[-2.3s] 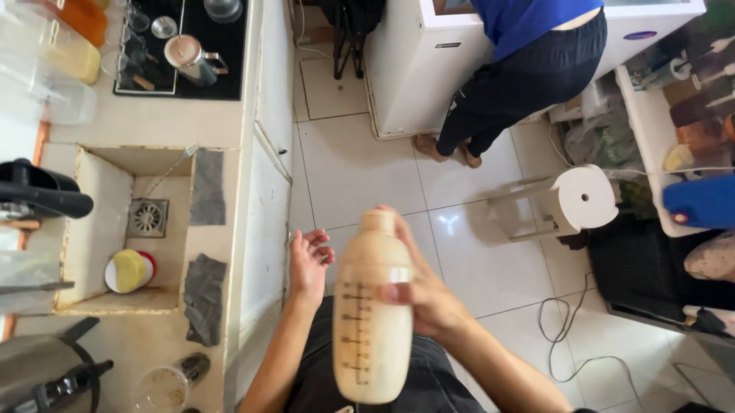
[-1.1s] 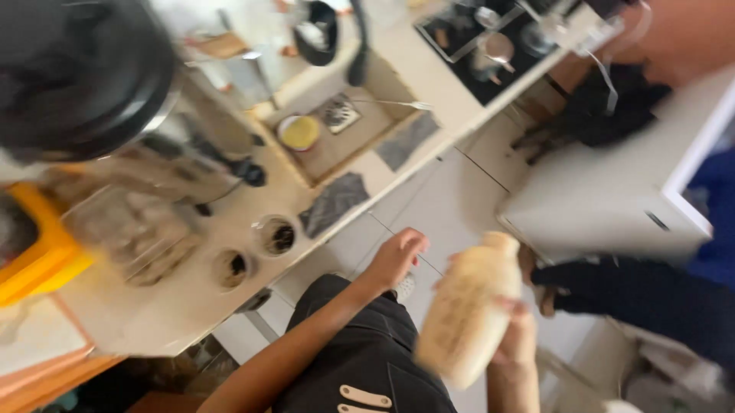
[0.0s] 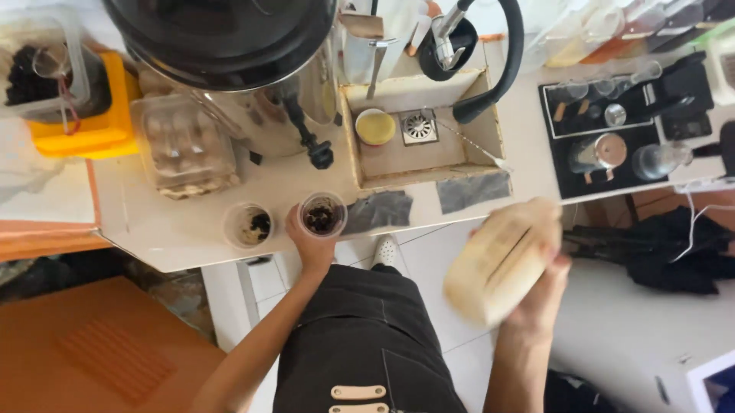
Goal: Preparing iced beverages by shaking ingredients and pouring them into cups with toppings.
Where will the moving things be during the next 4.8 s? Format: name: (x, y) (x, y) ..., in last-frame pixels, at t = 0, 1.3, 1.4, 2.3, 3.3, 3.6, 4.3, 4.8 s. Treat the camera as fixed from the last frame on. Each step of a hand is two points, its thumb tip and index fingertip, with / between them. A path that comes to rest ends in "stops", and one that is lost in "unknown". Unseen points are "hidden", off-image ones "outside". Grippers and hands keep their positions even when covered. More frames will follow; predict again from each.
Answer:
translucent shaker body with measuring marks: (491, 275) (488, 241) (471, 221) (461, 248) (415, 266) (425, 272) (462, 227) (448, 257)
translucent domed shaker strainer lid: (529, 226) (514, 186) (503, 178) (493, 188) (429, 205) (438, 209) (488, 183) (461, 206)
small translucent shaker cap: (546, 209) (526, 165) (520, 163) (509, 165) (435, 183) (444, 185) (500, 167) (466, 188)
clear plastic cup with dark toppings: (322, 216) (382, 207) stops
left hand: (341, 225)/(304, 207) (398, 233)/(362, 184) (398, 236)/(362, 184) (400, 231)/(384, 191) (397, 227)/(382, 190) (398, 227)/(377, 188) (395, 226)/(369, 189) (396, 227)/(367, 188)
right hand: (560, 257)/(500, 222) (530, 208)/(478, 182) (529, 196)/(484, 177) (518, 208)/(487, 182) (441, 216)/(434, 184) (458, 222)/(445, 188) (496, 203)/(484, 177) (484, 209)/(470, 192)

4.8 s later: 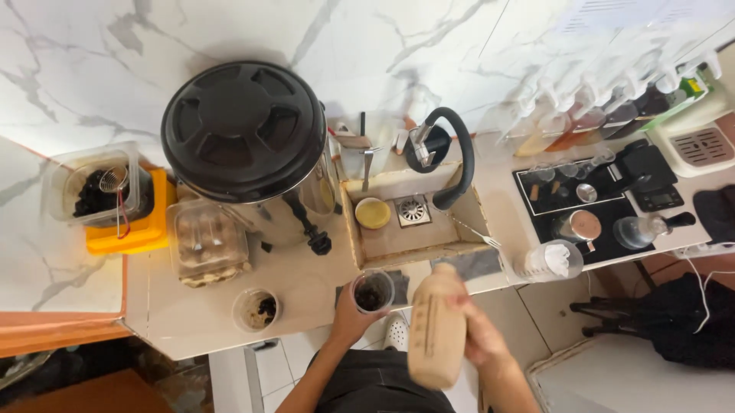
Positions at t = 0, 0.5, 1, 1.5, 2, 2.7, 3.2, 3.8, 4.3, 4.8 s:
translucent shaker body with measuring marks: (436, 338) (456, 292) (421, 338) (435, 267) (406, 346) (393, 310) (416, 317) (421, 328) (443, 297) (427, 365)
translucent domed shaker strainer lid: (442, 289) (480, 268) (423, 278) (462, 243) (416, 280) (411, 253) (440, 260) (445, 260) (466, 256) (432, 290)
small translucent shaker cap: (444, 272) (492, 259) (425, 258) (473, 234) (420, 259) (417, 235) (449, 244) (453, 241) (474, 245) (434, 268)
clear plastic cup with dark toppings: (372, 293) (364, 289) (367, 280) (363, 278) (369, 280) (360, 280) (367, 280) (367, 279) (369, 281) (373, 280)
left hand: (389, 312)/(361, 277) (382, 305)/(352, 275) (385, 301)/(357, 270) (384, 300)/(356, 270) (387, 296)/(362, 267) (383, 293)/(357, 269) (384, 296)/(355, 267) (384, 298)/(357, 268) (386, 300)/(361, 269) (390, 299)/(364, 270)
right hand: (461, 291)/(450, 275) (483, 274)/(467, 262) (448, 280)/(433, 267) (471, 249)/(446, 243) (435, 290)/(421, 264) (417, 272)/(402, 246) (445, 279)/(447, 254) (474, 284)/(439, 263) (484, 278)/(447, 266) (449, 316)/(431, 267)

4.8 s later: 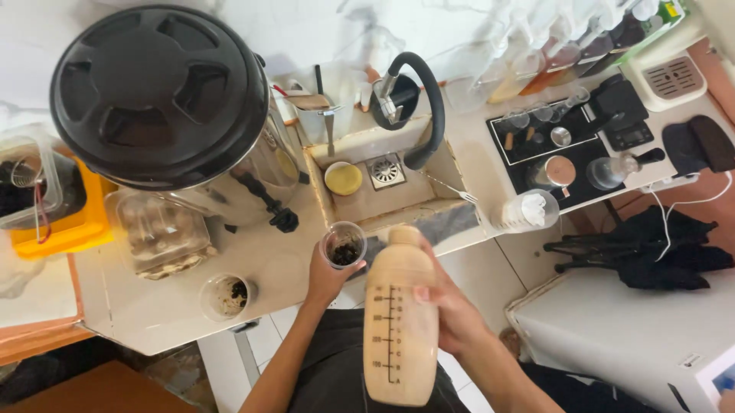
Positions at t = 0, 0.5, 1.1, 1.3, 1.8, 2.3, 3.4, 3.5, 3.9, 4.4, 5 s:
translucent shaker body with measuring marks: (401, 338) (395, 325) (396, 332) (413, 257) (413, 278) (407, 296) (424, 252) (411, 303) (397, 251) (388, 277) (400, 237)
translucent domed shaker strainer lid: (403, 259) (405, 238) (403, 242) (434, 204) (429, 221) (422, 231) (449, 202) (418, 231) (421, 197) (412, 220) (430, 192)
small translucent shaker cap: (404, 235) (408, 210) (404, 215) (443, 188) (435, 201) (426, 210) (459, 188) (420, 209) (429, 177) (421, 201) (440, 177)
clear plastic cup with dark toppings: (343, 245) (333, 244) (335, 245) (331, 246) (326, 248) (334, 252) (337, 250) (338, 247) (341, 250) (330, 246) (337, 242)
right hand: (422, 287)/(401, 233) (436, 252)/(409, 236) (431, 260)/(412, 234) (448, 227)/(414, 221) (438, 240)/(422, 219) (442, 236)/(432, 217) (470, 220)/(441, 201) (447, 246)/(429, 217) (417, 225)/(415, 182) (420, 225)/(418, 198) (429, 208)/(435, 180)

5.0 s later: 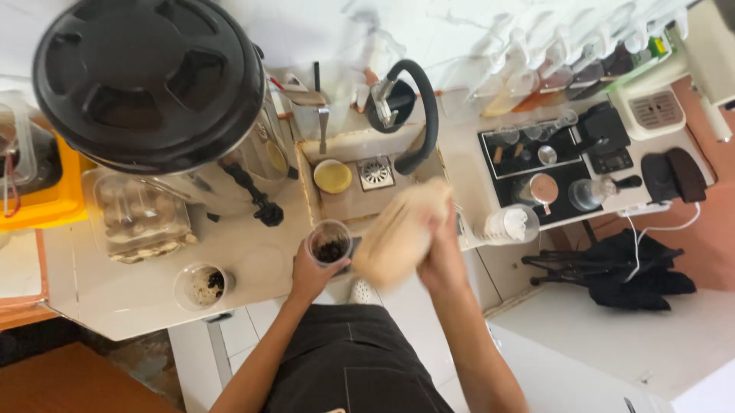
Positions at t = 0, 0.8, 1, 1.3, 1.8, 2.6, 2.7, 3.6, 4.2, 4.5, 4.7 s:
translucent shaker body with measuring marks: (394, 243) (396, 256) (418, 208) (408, 206) (365, 283) (392, 231) (370, 287) (405, 257) (463, 233) (473, 240) (456, 257)
translucent domed shaker strainer lid: (427, 201) (428, 212) (456, 193) (446, 182) (400, 219) (429, 206) (392, 231) (417, 240) (489, 211) (493, 225) (465, 244)
small translucent shaker cap: (439, 187) (440, 198) (473, 191) (461, 175) (414, 192) (444, 198) (400, 209) (425, 229) (515, 195) (512, 215) (476, 239)
clear plastic cup with dark toppings: (330, 243) (332, 241) (329, 240) (330, 240) (329, 240) (343, 259) stops
left hand: (347, 262)/(318, 231) (349, 260)/(322, 229) (348, 259)/(319, 228) (347, 257)/(320, 228) (351, 256)/(332, 228) (301, 264)/(302, 244) (298, 257)/(299, 240) (402, 306)/(404, 226) (453, 278)/(437, 186) (444, 294)/(474, 187) (475, 278)/(522, 231)
right hand: (425, 217)/(434, 190) (441, 216)/(444, 194) (458, 202)/(447, 186) (452, 195)/(426, 181) (400, 238)/(420, 180) (427, 213)/(428, 192) (400, 239)/(415, 198) (383, 277)/(455, 205) (422, 257)/(462, 201) (439, 262)/(484, 208) (423, 270)/(458, 226)

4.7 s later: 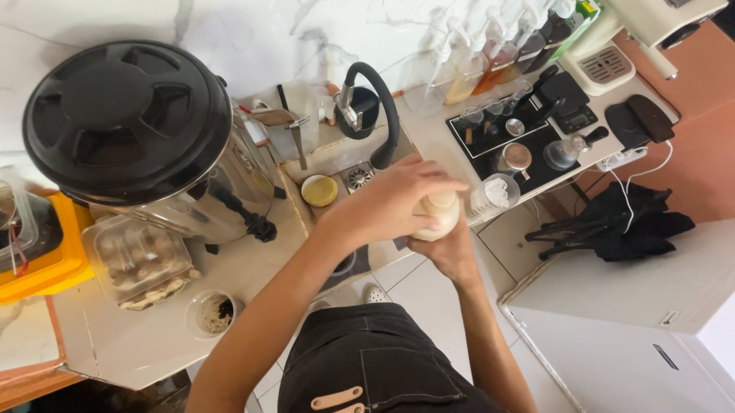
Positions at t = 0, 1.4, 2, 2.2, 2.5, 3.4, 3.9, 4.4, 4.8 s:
translucent shaker body with measuring marks: (432, 220) (452, 216) (467, 253) (466, 248) (456, 241) (416, 230) (365, 236) stops
translucent domed shaker strainer lid: (438, 206) (457, 205) (479, 249) (480, 244) (464, 224) (330, 214) (302, 260) stops
small translucent shaker cap: (442, 196) (408, 144) (394, 236) (397, 233) (403, 227) hidden hidden hidden hidden
left hand: (444, 226)/(472, 173) (437, 161)/(421, 142) (404, 247)/(390, 223) (420, 226)/(406, 202) (479, 244)/(465, 197) (359, 226)/(316, 198) (307, 269)/(282, 260) (304, 268)/(295, 247) (303, 267)/(295, 246)
right hand: (405, 239)/(428, 192) (426, 224)/(470, 194) (443, 260)/(469, 238) (440, 258)/(461, 234) (439, 242)/(459, 217) (398, 248)/(427, 204) (370, 253)/(366, 213) (372, 254)/(360, 214) (376, 250)/(360, 213)

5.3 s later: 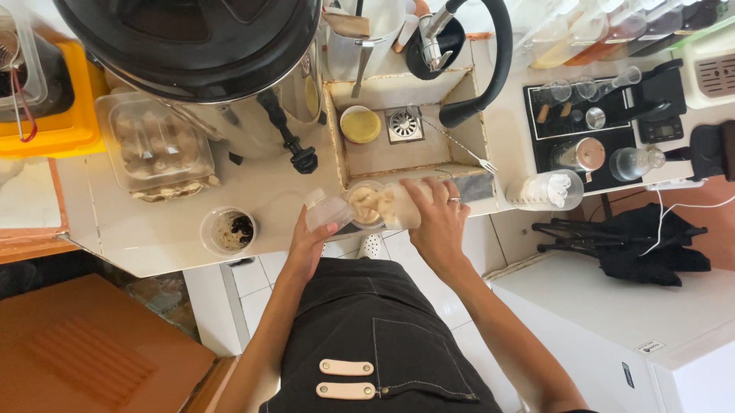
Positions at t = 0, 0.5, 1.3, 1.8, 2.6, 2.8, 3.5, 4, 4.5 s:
translucent shaker body with measuring marks: (410, 204) (409, 201) (411, 201) (404, 204) (399, 194) (402, 194) (426, 203) (421, 203) (412, 147)
translucent domed shaker strainer lid: (327, 210) (324, 208) (353, 190) (347, 196) (347, 198) (346, 196) (349, 193) (400, 177) (409, 140)
left hand: (332, 226)/(323, 194) (326, 219)/(324, 195) (364, 205)/(352, 180) (356, 219)/(342, 181) (346, 210)/(343, 189) (346, 208)/(345, 187) (357, 206)/(350, 182) (417, 201)/(396, 157) (405, 180)/(381, 136)
right hand: (419, 226)/(404, 182) (418, 223)/(395, 181) (422, 223)/(397, 177) (426, 224)/(403, 181) (406, 229)/(405, 170) (407, 228)/(409, 173) (417, 233)/(435, 185) (410, 229)/(423, 174) (405, 170)/(424, 122)

